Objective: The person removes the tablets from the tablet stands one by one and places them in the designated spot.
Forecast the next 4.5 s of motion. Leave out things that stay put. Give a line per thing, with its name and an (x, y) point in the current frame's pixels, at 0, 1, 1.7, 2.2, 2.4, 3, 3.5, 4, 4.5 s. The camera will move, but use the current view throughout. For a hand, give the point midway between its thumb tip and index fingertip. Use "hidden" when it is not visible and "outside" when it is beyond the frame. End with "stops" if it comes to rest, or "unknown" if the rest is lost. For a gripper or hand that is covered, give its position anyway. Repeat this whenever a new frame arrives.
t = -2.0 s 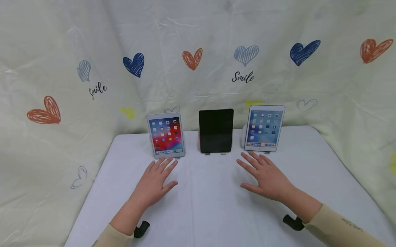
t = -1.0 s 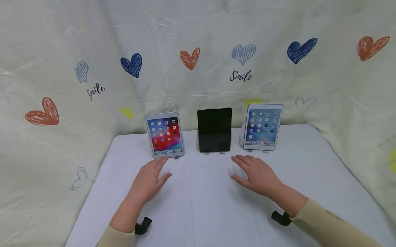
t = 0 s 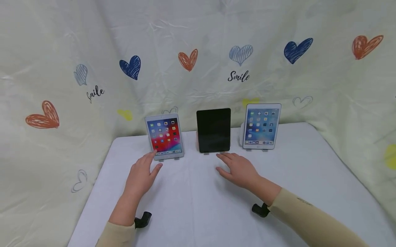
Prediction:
left hand: (164, 158) (157, 153) (153, 145) (153, 139) (153, 137) (154, 134) (153, 134) (152, 137) (152, 138)
right hand: (222, 163) (204, 151) (191, 146) (185, 140) (185, 137) (183, 133) stops

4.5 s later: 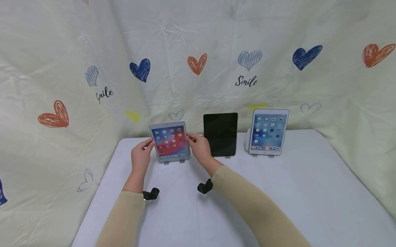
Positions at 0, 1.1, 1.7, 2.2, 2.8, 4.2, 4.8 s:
white tablet with red wallpaper: (170, 142) (171, 147) (172, 158) (171, 174) (169, 190) (169, 195) (170, 195)
left hand: (158, 140) (159, 143) (158, 153) (158, 165) (158, 180) (160, 184) (160, 184)
right hand: (191, 136) (194, 139) (194, 149) (192, 163) (190, 177) (193, 182) (193, 183)

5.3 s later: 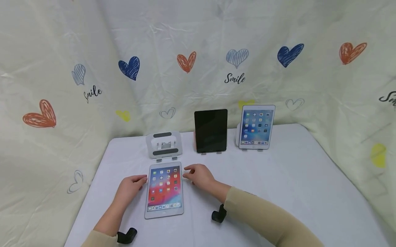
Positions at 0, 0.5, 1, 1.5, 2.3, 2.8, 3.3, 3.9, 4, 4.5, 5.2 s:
left hand: (151, 179) (160, 171) (172, 161) (182, 151) (196, 137) (200, 128) (201, 126) (201, 127) (201, 127) (201, 128) (202, 133)
right hand: (188, 174) (196, 168) (210, 159) (230, 149) (235, 133) (232, 125) (231, 123) (233, 126) (232, 126) (233, 126) (235, 130)

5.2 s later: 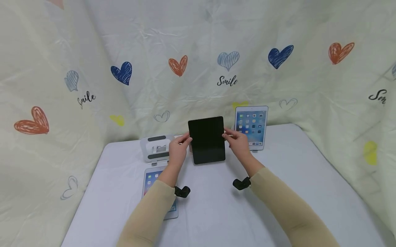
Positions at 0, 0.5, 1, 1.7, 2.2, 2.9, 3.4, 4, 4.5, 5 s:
black tablet: (207, 140) (206, 147) (206, 159) (210, 178) (212, 184) stops
left hand: (196, 135) (194, 140) (194, 150) (199, 169) (201, 178) (201, 179) stops
right hand: (229, 131) (227, 136) (227, 147) (230, 165) (231, 171) stops

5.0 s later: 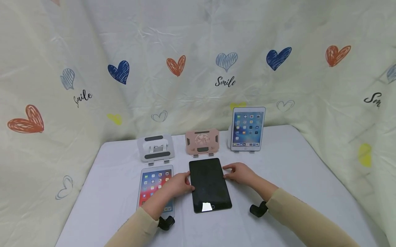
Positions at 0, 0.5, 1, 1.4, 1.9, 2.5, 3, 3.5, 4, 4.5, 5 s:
black tablet: (210, 185) (220, 188) stops
left hand: (197, 181) (197, 170) (208, 161) (215, 151) (224, 144) (233, 137) (239, 129) stops
right hand: (229, 174) (233, 166) (241, 159) (249, 150) (263, 139) (271, 132) (271, 127) (267, 127) (267, 127) (271, 127) (273, 126)

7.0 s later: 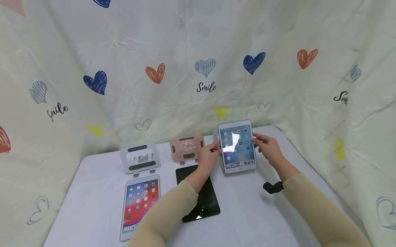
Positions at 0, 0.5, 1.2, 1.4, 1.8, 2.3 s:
white tablet with blue wallpaper: (237, 146) (239, 160) (243, 174) (244, 178) (246, 181) (246, 182)
left hand: (227, 144) (228, 157) (230, 174) (233, 178) (235, 181) (236, 186)
right hand: (259, 136) (259, 147) (259, 161) (260, 165) (261, 168) (262, 170)

